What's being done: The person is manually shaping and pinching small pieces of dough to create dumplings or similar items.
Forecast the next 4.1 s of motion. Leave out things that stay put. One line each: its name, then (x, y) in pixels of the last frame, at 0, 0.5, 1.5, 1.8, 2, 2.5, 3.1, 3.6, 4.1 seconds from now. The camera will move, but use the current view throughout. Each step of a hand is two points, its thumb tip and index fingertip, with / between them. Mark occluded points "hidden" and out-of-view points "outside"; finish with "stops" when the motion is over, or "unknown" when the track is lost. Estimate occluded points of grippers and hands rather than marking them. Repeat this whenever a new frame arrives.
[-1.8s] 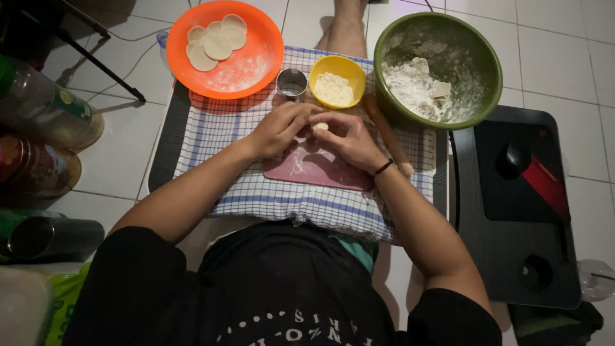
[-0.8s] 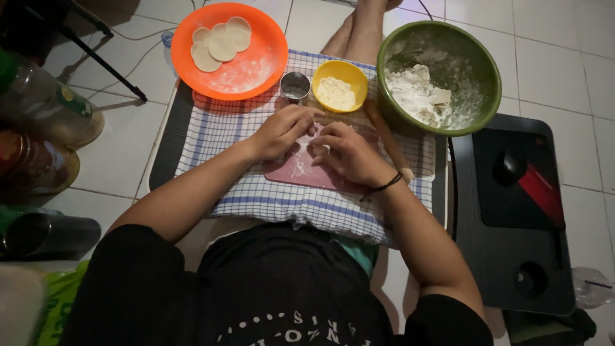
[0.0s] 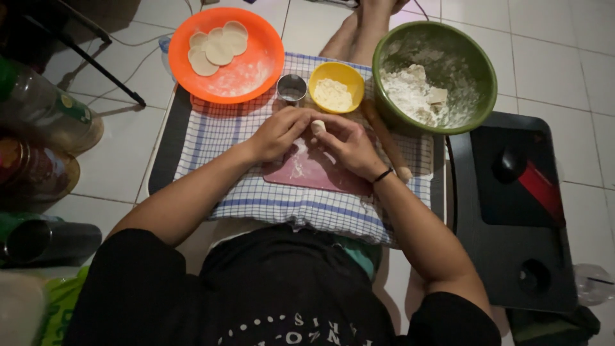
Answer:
right hand: (315, 136)/(310, 117) (321, 133)/(314, 119) (322, 128)/(315, 122) (326, 126)/(316, 125) (325, 121)/(315, 119) (322, 131)/(313, 131) (322, 124)/(311, 130) (319, 129)/(307, 129) (312, 136)/(312, 129)

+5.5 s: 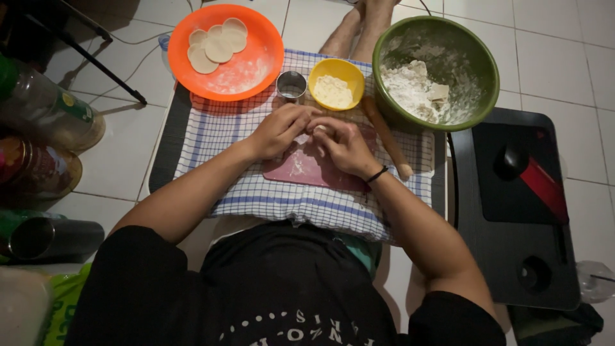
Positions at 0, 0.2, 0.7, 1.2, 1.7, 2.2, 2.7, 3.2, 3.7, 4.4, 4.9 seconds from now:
small piece of white dough: (320, 129) (320, 129) (326, 122) (328, 119) (327, 119) (323, 132) (321, 130) (321, 131) (320, 129) (324, 130) (323, 134)
left hand: (306, 117)/(314, 121) (306, 118)/(310, 127) (307, 118)/(319, 108) (306, 116)/(319, 105) (309, 116)/(322, 108) (308, 120)/(319, 110) stops
right hand: (315, 137)/(306, 127) (314, 136)/(305, 127) (321, 126)/(312, 106) (325, 127)/(320, 97) (322, 130)/(316, 109) (323, 134)/(314, 128) (318, 136)/(309, 127) (319, 135)/(310, 125) (312, 138)/(307, 122) (320, 129)/(312, 119) (319, 128)/(312, 125)

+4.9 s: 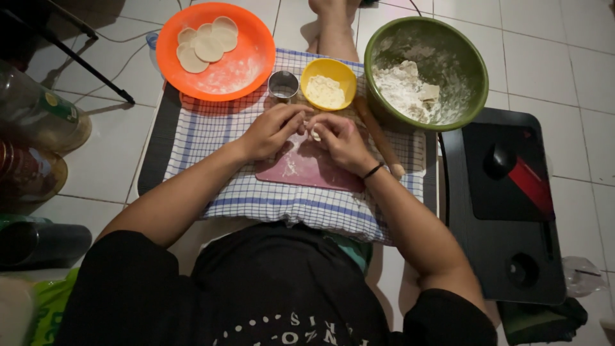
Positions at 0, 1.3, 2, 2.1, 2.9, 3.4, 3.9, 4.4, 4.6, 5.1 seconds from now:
right hand: (312, 128)/(305, 125) (312, 126)/(303, 116) (312, 127)/(305, 127) (311, 127)/(303, 128) (305, 132)/(299, 118) (304, 137)/(301, 112) (308, 131)/(300, 117) (302, 139)/(299, 128) (304, 133)/(296, 120) (306, 139)/(300, 133)

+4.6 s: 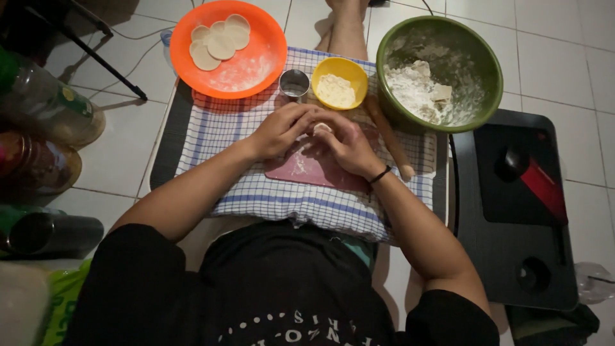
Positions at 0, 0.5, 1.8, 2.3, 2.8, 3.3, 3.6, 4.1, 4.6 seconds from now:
right hand: (314, 132)/(306, 120) (315, 139)/(309, 132) (321, 129)/(312, 127) (320, 129)/(310, 127) (315, 134)/(310, 130) (315, 133)/(309, 124) (317, 134)/(309, 123) (317, 132)/(310, 122) (321, 125)/(311, 128)

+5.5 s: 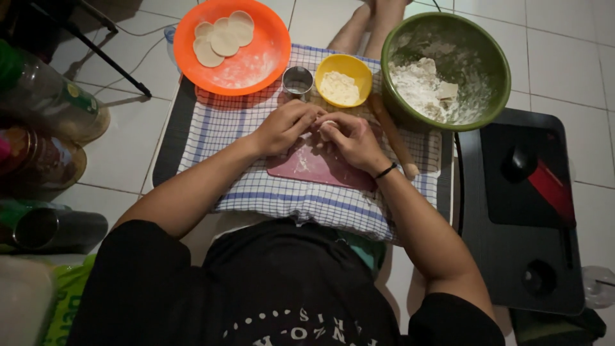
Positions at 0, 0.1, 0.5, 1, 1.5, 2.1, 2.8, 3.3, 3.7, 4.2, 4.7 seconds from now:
right hand: (324, 127)/(315, 121) (323, 128)/(313, 122) (324, 128)/(316, 126) (318, 135)/(314, 121) (321, 133)/(319, 116) (321, 130)/(318, 110) (326, 127)/(319, 123) (326, 125)/(319, 120) (336, 114)/(322, 116) (326, 125)/(319, 114) (325, 125)/(317, 122)

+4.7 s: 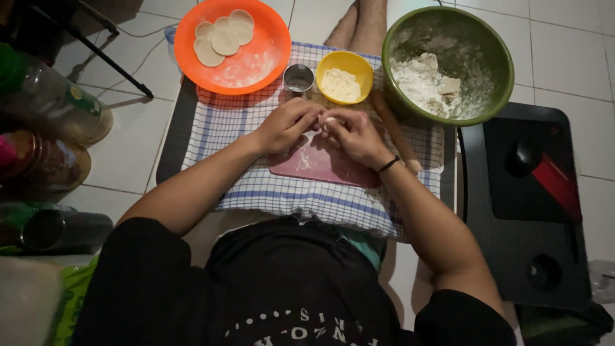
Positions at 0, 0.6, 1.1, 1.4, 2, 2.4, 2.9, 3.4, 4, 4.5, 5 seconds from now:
right hand: (326, 123)/(318, 121) (327, 117)/(319, 117) (327, 122)/(320, 126) (326, 117)/(313, 115) (320, 131)/(318, 122) (322, 129)/(320, 119) (336, 110)/(321, 109) (338, 109)/(319, 109) (323, 127)/(318, 116) (327, 125)/(317, 115) (331, 122)/(323, 119)

